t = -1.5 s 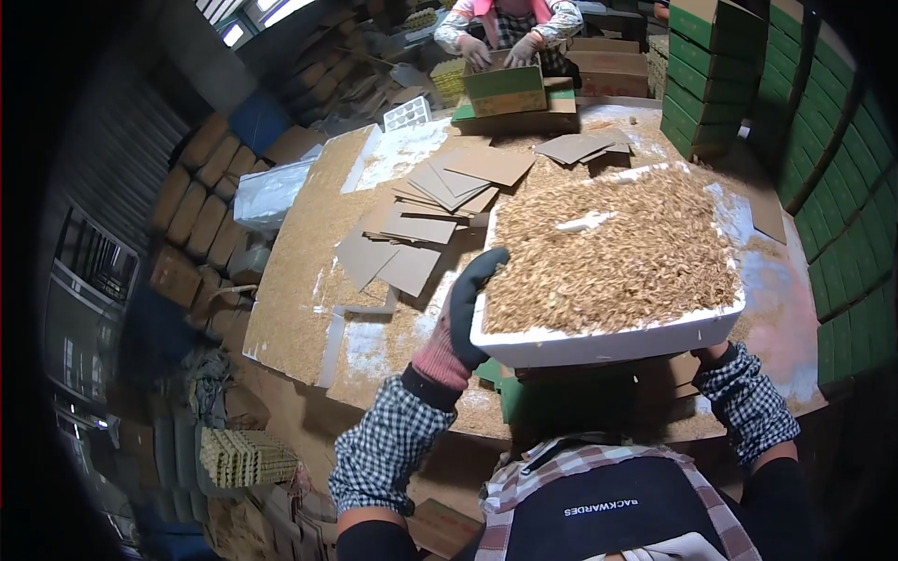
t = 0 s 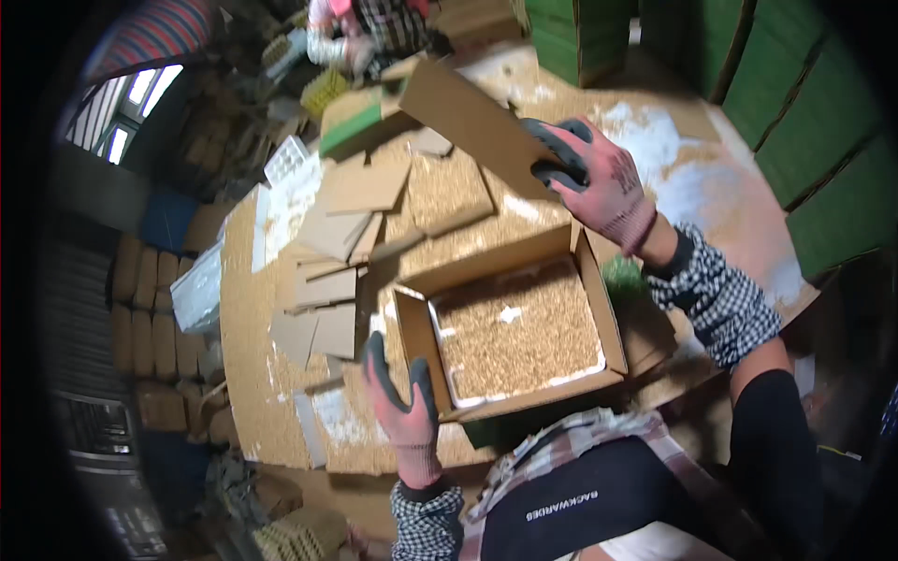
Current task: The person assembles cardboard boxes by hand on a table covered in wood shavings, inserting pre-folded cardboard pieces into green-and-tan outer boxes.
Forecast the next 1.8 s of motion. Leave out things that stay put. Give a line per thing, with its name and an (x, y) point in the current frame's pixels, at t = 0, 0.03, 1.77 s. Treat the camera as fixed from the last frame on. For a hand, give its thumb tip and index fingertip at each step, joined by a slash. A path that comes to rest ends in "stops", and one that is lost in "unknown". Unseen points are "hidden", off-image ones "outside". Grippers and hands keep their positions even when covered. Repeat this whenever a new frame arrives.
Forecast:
left hand: (411, 360)/(379, 336) (400, 354)/(362, 328) (711, 236)/(688, 218)
right hand: (557, 177)/(542, 123) (565, 161)/(554, 102) (669, 254)/(677, 245)

